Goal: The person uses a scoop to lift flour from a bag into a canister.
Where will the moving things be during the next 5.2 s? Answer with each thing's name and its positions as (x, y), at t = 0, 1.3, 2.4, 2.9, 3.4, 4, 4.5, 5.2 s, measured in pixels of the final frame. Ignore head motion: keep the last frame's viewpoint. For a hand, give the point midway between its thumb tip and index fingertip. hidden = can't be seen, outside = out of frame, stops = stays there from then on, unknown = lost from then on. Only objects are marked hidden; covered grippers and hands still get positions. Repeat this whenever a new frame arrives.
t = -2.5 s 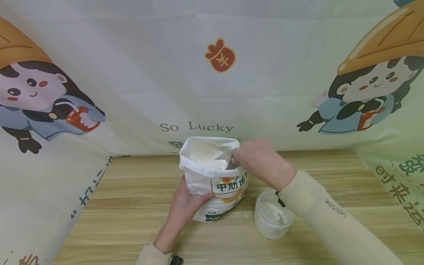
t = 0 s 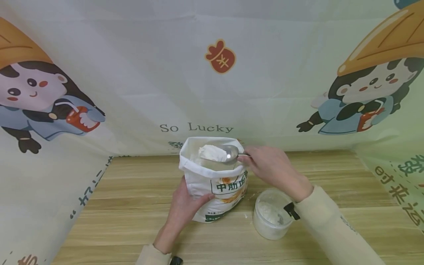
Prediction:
metal flour scoop: (227, 154) (245, 153) (260, 154) (275, 159) (288, 168) (301, 185) (307, 199) (304, 206)
right hand: (236, 158) (256, 161) (272, 164) (282, 169) (295, 176) (307, 191) (311, 202) (309, 206)

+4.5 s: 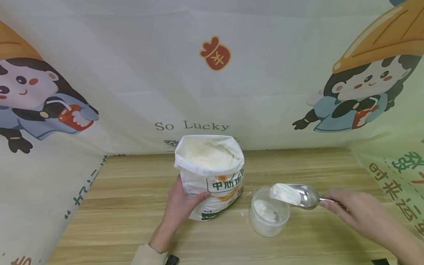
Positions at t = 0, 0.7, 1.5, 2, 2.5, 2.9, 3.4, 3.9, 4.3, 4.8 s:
metal flour scoop: (302, 197) (300, 203) (296, 203) (294, 201) (295, 199) (292, 190) (283, 173) (261, 157) (248, 149) (238, 148)
right hand: (306, 199) (304, 203) (304, 201) (302, 200) (301, 197) (302, 192) (291, 180) (273, 161) (257, 150) (248, 146)

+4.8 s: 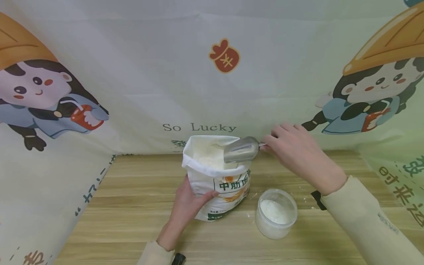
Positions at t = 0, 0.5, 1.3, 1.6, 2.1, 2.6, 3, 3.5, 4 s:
metal flour scoop: (245, 149) (238, 155) (228, 162) (225, 163) (223, 164) (220, 165) (219, 166) (218, 163) (220, 159)
right hand: (255, 147) (246, 150) (236, 157) (232, 160) (229, 161) (226, 163) (225, 164) (226, 162) (229, 158)

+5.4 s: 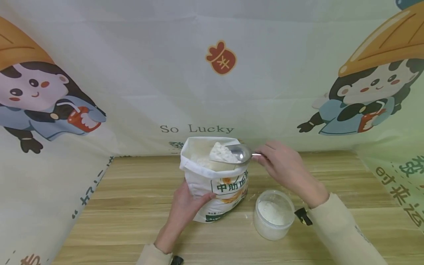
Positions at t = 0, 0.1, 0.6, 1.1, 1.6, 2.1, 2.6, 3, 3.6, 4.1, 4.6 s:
metal flour scoop: (237, 154) (238, 154) (245, 154) (253, 153) (256, 155) (263, 157) (275, 166) (283, 173) (296, 186) (301, 197) (301, 202)
right hand: (246, 155) (247, 155) (253, 156) (262, 157) (264, 158) (272, 161) (281, 168) (288, 175) (300, 185) (305, 196) (306, 199)

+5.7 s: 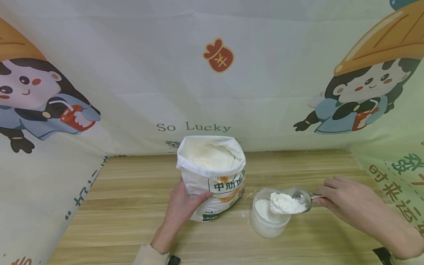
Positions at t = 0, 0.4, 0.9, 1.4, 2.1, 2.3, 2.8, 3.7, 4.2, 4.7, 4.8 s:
metal flour scoop: (296, 201) (295, 201) (293, 200) (294, 197) (296, 185) (293, 178) (271, 161) (243, 156) (240, 156) (238, 158) (237, 158)
right hand: (301, 196) (301, 195) (298, 193) (300, 191) (304, 183) (300, 178) (283, 168) (255, 161) (252, 159) stops

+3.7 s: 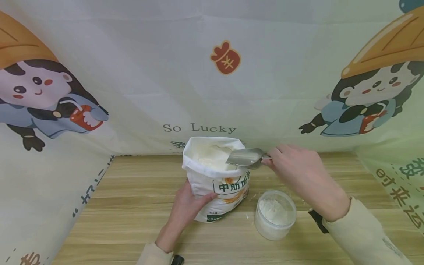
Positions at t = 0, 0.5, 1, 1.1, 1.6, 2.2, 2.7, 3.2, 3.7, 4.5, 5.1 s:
metal flour scoop: (248, 158) (245, 157) (243, 159) (242, 159) (238, 158) (234, 157) (230, 156) (228, 155) (224, 155) (221, 155) (218, 154)
right hand: (260, 162) (257, 161) (253, 160) (254, 160) (256, 160) (249, 160) (242, 160) (238, 159) (235, 158) (228, 156) (228, 156)

